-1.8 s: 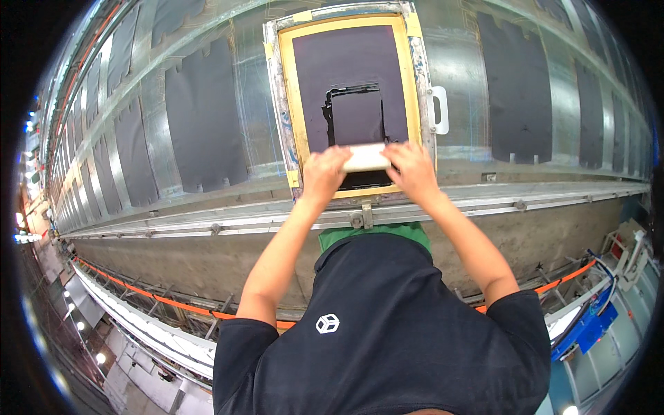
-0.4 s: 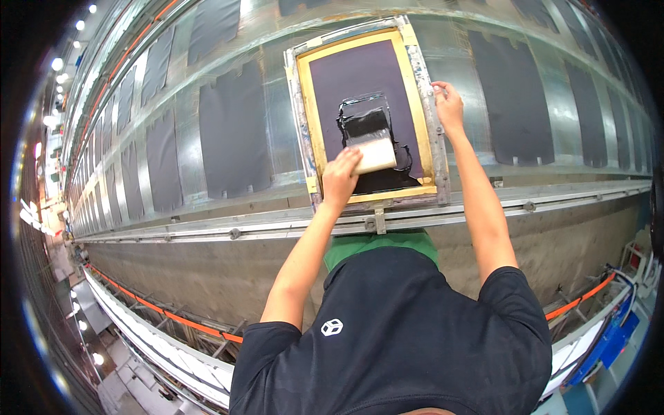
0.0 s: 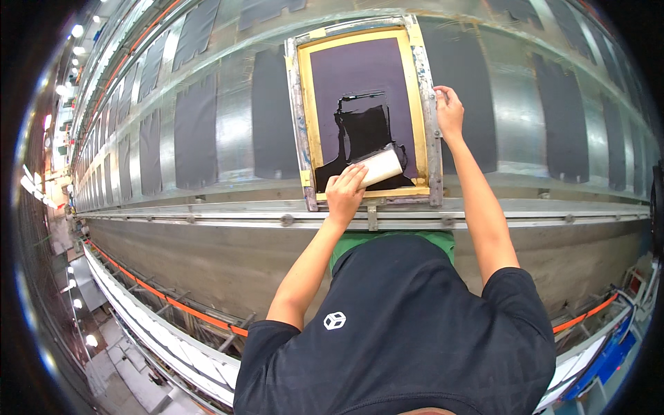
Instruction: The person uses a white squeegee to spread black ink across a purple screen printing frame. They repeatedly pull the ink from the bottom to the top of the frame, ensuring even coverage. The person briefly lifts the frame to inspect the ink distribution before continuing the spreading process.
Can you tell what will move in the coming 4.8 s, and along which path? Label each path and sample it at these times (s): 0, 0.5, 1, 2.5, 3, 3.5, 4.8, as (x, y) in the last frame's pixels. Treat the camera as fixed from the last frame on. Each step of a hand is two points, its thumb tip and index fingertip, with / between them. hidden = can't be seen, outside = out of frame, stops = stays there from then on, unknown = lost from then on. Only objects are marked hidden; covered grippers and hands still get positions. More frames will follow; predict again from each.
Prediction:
white squeegee: (377, 167) (286, 170) (308, 172) (308, 152) (298, 123) (271, 151) (211, 164)
purple screen printing frame: (362, 110) (305, 128) (310, 127) (301, 119) (310, 122) (281, 122) (210, 143)
left hand: (360, 186)/(366, 169) (280, 182)/(276, 172) (294, 178)/(299, 171) (289, 159)/(296, 148) (285, 133)/(288, 120) (258, 163)/(259, 152) (202, 170)/(202, 162)
right hand: (438, 89)/(436, 89) (376, 100)/(376, 99) (376, 103)/(378, 100) (326, 160)/(321, 147) (367, 107)/(375, 100) (336, 91)/(337, 89) (222, 169)/(217, 159)

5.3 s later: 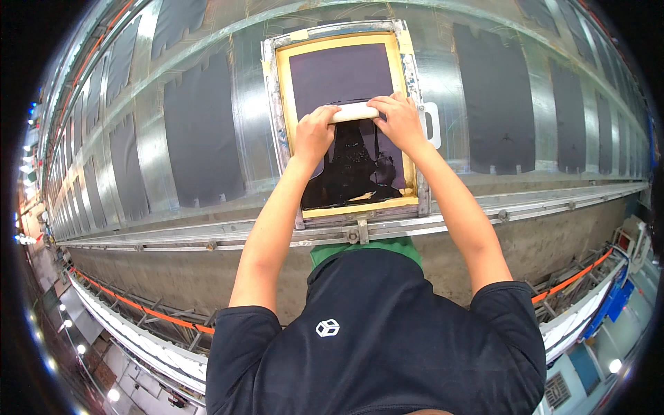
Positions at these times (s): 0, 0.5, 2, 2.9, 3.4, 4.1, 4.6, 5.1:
white squeegee: (353, 112) (358, 170) (217, 151) (222, 173) (232, 195) (209, 164) (146, 180) (141, 177)
purple screen printing frame: (347, 118) (347, 118) (230, 142) (218, 147) (218, 147) (226, 139) (155, 168) (155, 170)
left hand: (330, 121)/(338, 110) (335, 181)/(343, 168) (207, 161)/(207, 150) (210, 183)/(211, 172) (218, 205)/(222, 193) (200, 177)/(199, 165) (142, 190)/(138, 183) (138, 185)/(135, 176)
right hand: (378, 121)/(370, 105) (384, 182)/(385, 158) (285, 118)/(289, 115) (240, 177)/(230, 164) (250, 203)/(240, 189) (271, 104)/(276, 101) (176, 148)/(180, 144) (176, 152)/(180, 149)

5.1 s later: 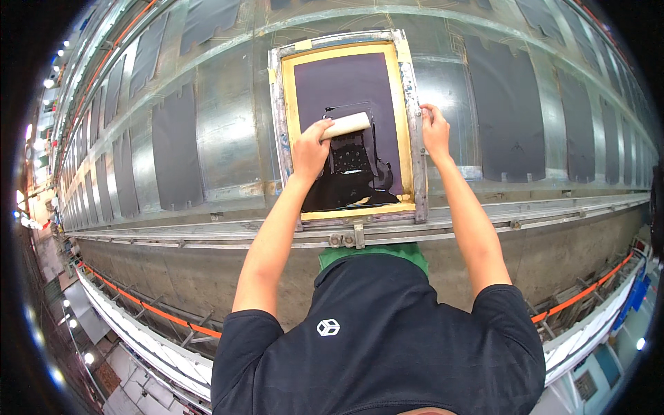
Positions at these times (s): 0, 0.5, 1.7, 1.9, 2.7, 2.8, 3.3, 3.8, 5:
white squeegee: (345, 126) (357, 153) (347, 129) (343, 124) (225, 198) (208, 201) (189, 204) (186, 181) (190, 184)
purple screen printing frame: (347, 127) (344, 127) (347, 126) (347, 124) (216, 151) (201, 159) (188, 167) stops
left hand: (326, 137)/(331, 122) (332, 163)/(342, 147) (331, 138)/(334, 127) (329, 134)/(331, 119) (221, 210)/(216, 198) (204, 211)/(200, 201) (186, 213)/(182, 205) (179, 192)/(183, 184) (182, 186)/(185, 180)
right hand: (423, 111)/(422, 109) (378, 161)/(372, 145) (430, 117)/(439, 106) (422, 107)/(422, 100) (262, 118)/(264, 114) (239, 126)/(240, 121) (220, 141)/(222, 137) (214, 146)/(219, 133) (201, 190)/(193, 180)

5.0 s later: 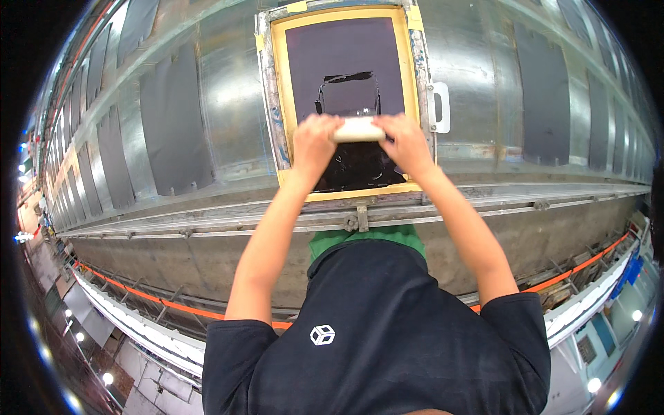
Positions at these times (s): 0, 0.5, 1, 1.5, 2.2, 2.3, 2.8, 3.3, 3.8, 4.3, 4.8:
white squeegee: (358, 130) (345, 101) (287, 143) (189, 169) (190, 139) (193, 160) (184, 130) (195, 180) (185, 149) (134, 189) (126, 173)
purple screen printing frame: (347, 100) (346, 98) (286, 100) (190, 132) (188, 137) (188, 137) (188, 137) (188, 137) (200, 128) (134, 158) (134, 162)
left hand: (330, 131)/(341, 122) (328, 110)/(333, 98) (271, 157)/(273, 142) (183, 178)/(179, 168) (183, 144)/(182, 136) (186, 164)/(186, 156) (176, 134)/(177, 127) (189, 182)/(189, 173) (178, 160)/(175, 149) (132, 196)/(128, 189) (125, 180)/(121, 173)
right hand: (382, 140)/(374, 123) (431, 77)/(436, 70) (373, 62)/(373, 59) (233, 103)/(240, 99) (202, 142)/(195, 132) (207, 166)/(198, 155) (198, 130)/(191, 122) (208, 192)/(204, 174) (242, 94)/(245, 88) (150, 139)/(154, 134) (148, 145)/(152, 140)

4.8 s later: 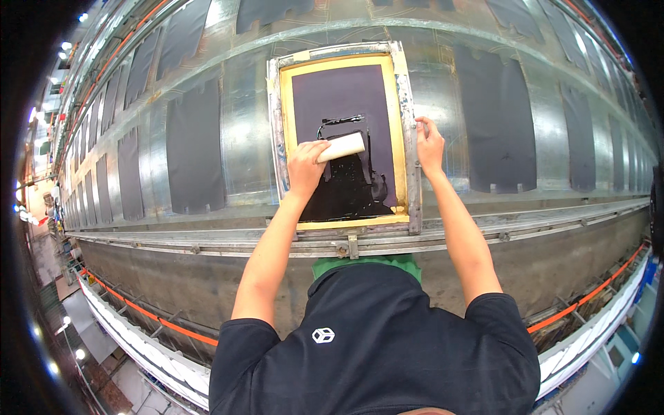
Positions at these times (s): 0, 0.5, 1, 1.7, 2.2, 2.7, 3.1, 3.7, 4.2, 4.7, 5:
white squeegee: (340, 147) (347, 122) (346, 160) (348, 187) (346, 160) (253, 214) (220, 212) (204, 156) (213, 200) (215, 189) (214, 192)
purple screen printing frame: (343, 138) (342, 139) (342, 139) (342, 139) (346, 134) (252, 149) (219, 161) (212, 162) stops
left hand: (325, 157)/(328, 144) (329, 127)/(334, 117) (326, 166)/(333, 154) (329, 192)/(335, 182) (326, 172)/(334, 158) (242, 227)/(244, 211) (211, 222)/(213, 211) (198, 162)/(201, 154) (203, 206)/(205, 196) (205, 193)/(207, 184) (205, 198)/(205, 187)
right hand: (419, 121)/(418, 118) (370, 127)/(365, 115) (371, 165)/(366, 149) (386, 192)/(388, 173) (421, 115)/(419, 111) (308, 124)/(308, 122) (259, 138)/(263, 135) (216, 157)/(212, 142) (226, 206)/(219, 194) (229, 194)/(221, 183) (232, 190)/(240, 173)

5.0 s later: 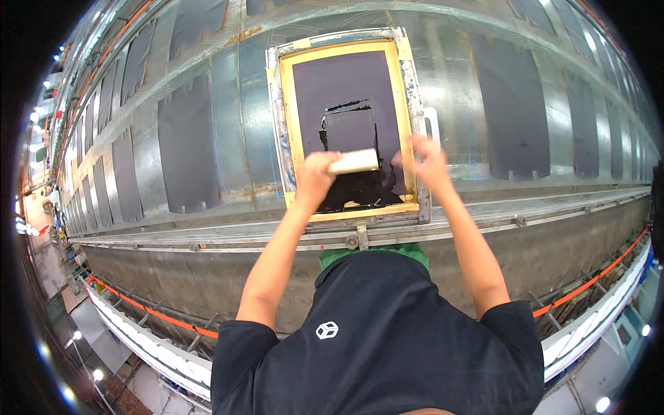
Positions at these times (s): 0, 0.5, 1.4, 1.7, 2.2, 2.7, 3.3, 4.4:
white squeegee: (353, 162) (345, 149) (207, 199) (207, 196) (210, 149) (218, 195) (217, 173) (211, 212)
purple screen printing frame: (347, 127) (352, 125) (218, 146) (220, 145) (211, 150) stops
left hand: (332, 170)/(339, 155) (323, 163)/(332, 145) (201, 208)/(199, 196) (200, 205)/(198, 194) (200, 156)/(200, 147) (208, 199)/(211, 190) (209, 178)/(211, 167) (204, 221)/(202, 209)
right hand: (396, 160)/(405, 141) (433, 97)/(431, 96) (259, 124)/(261, 121) (262, 122)/(264, 121) (231, 141)/(230, 126) (233, 206)/(224, 192) (230, 177)/(223, 166) (243, 112)/(246, 109)

